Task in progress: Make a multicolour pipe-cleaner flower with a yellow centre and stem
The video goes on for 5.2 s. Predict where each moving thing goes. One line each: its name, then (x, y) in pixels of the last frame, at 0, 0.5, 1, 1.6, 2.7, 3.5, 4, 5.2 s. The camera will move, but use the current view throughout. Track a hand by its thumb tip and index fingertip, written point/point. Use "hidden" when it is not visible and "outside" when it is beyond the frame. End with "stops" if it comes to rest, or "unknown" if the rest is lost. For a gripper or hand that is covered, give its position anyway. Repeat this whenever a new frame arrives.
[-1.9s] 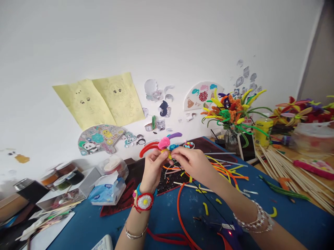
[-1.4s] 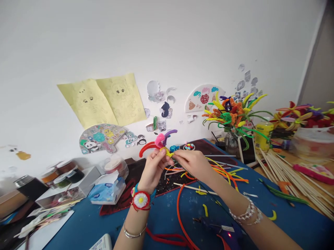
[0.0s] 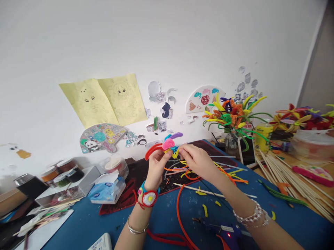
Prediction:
multicolour pipe-cleaner flower with yellow-wrapped stem: (169, 149) (162, 148) (163, 148) (162, 148) (160, 148) (160, 149) (158, 147) (163, 150)
left hand: (171, 151)/(170, 153) (166, 147)/(165, 153) (167, 149)/(167, 154) (165, 147)/(166, 155) (161, 147)/(165, 153) (163, 147)/(166, 152) (159, 147)/(162, 152) unknown
right hand: (181, 151)/(180, 157) (173, 158)/(173, 166) (178, 158)/(177, 163) (175, 158)/(174, 165) (173, 161)/(171, 167) (180, 155)/(182, 163) (177, 163)/(177, 169) (176, 163)/(179, 171)

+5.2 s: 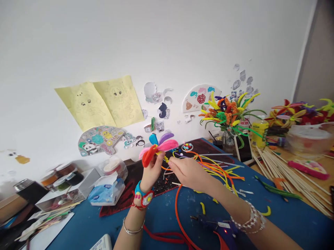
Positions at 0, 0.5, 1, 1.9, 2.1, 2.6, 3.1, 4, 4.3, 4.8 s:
multicolour pipe-cleaner flower with yellow-wrapped stem: (159, 151) (152, 149) (156, 151) (149, 148) (152, 149) (155, 151) (157, 153) (152, 156) (153, 154) (147, 150)
right hand: (171, 163)/(174, 171) (174, 156)/(178, 168) (173, 160)/(179, 168) (165, 163)/(169, 174) (167, 164)/(170, 175) (172, 159)/(179, 169) (172, 157)/(178, 170) (170, 164)/(181, 172) (175, 165)/(183, 173) (169, 161)/(171, 172)

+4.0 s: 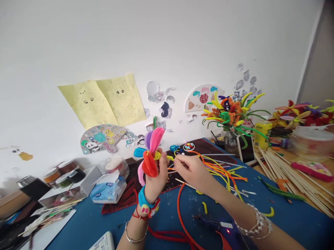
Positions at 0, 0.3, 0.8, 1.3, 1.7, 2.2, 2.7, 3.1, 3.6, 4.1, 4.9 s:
multicolour pipe-cleaner flower with yellow-wrapped stem: (156, 154) (157, 152) (151, 148) (156, 153) (163, 155) (154, 150) (152, 152) (150, 152) (148, 159) (144, 158) (144, 167)
left hand: (169, 156)/(163, 154) (167, 152)/(167, 156) (160, 145)/(161, 152) (166, 153)/(165, 158) (168, 156)/(168, 163) (163, 149)/(163, 155) (161, 150)/(163, 153) (160, 151)/(162, 154) (158, 160)/(160, 166) (155, 157)/(156, 162) (155, 164)/(157, 170)
right hand: (174, 163)/(184, 171) (178, 163)/(187, 172) (172, 160)/(174, 170) (178, 164)/(187, 172) (178, 176)/(193, 182) (175, 164)/(178, 166) (175, 168)/(174, 171) (170, 169)/(176, 171) (172, 178)/(176, 181) (170, 169)/(167, 172) (174, 175)/(171, 178)

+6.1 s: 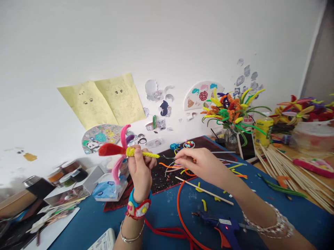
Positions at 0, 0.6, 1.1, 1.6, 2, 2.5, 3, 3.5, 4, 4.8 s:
multicolour pipe-cleaner flower with yellow-wrapped stem: (130, 151) (121, 136) (123, 130) (118, 138) (132, 136) (142, 135) (143, 135) (144, 135) (141, 137) (132, 140)
left hand: (140, 147)/(143, 154) (155, 144)/(160, 143) (145, 142)/(150, 138) (151, 144)/(147, 153) (148, 143)/(157, 146) (168, 150)/(174, 152) (160, 151)/(170, 151) (158, 151)/(166, 155) (151, 150)/(160, 154) (138, 149)/(145, 151)
right hand: (175, 161)/(176, 164) (173, 151)/(178, 160) (174, 166)/(177, 167) (174, 171)/(178, 176) (171, 173)/(176, 180) (168, 158)/(176, 168) (165, 161)/(173, 170) (164, 162)/(171, 172) (161, 164)/(168, 174) (153, 172)/(161, 182)

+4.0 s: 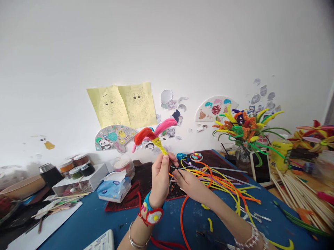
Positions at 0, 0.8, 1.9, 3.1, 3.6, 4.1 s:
multicolour pipe-cleaner flower with yellow-wrapped stem: (157, 141) (149, 143) (145, 143) (147, 141) (150, 141) (145, 145)
left hand: (167, 154)/(174, 160) (156, 152)/(161, 155) (152, 149)/(153, 151) (158, 151)/(161, 148) (155, 150)/(161, 146) (149, 149)/(154, 149)
right hand: (172, 171)/(177, 182) (164, 178)/(170, 189) (172, 173)/(178, 178) (176, 168)/(177, 176) (173, 171)/(170, 171) (174, 172)/(168, 168)

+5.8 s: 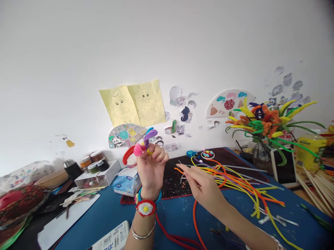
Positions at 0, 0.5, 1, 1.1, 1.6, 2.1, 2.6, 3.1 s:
multicolour pipe-cleaner flower with yellow-wrapped stem: (145, 147) (156, 141) (155, 143) (154, 143) (150, 145) (167, 133) (163, 137) (169, 131)
left hand: (149, 147)/(151, 155) (165, 148)/(171, 146) (159, 146)/(165, 151) (158, 146)/(164, 152) (154, 147)/(158, 152) (178, 149)/(184, 154) (168, 147)/(173, 152) (178, 147)/(183, 144)
right hand: (187, 173)/(177, 164) (190, 169)/(181, 160) (185, 175)/(176, 166) (184, 177)/(175, 168) (181, 181)/(170, 170) (190, 168)/(184, 169) (183, 176)/(175, 175) (188, 163)/(184, 168)

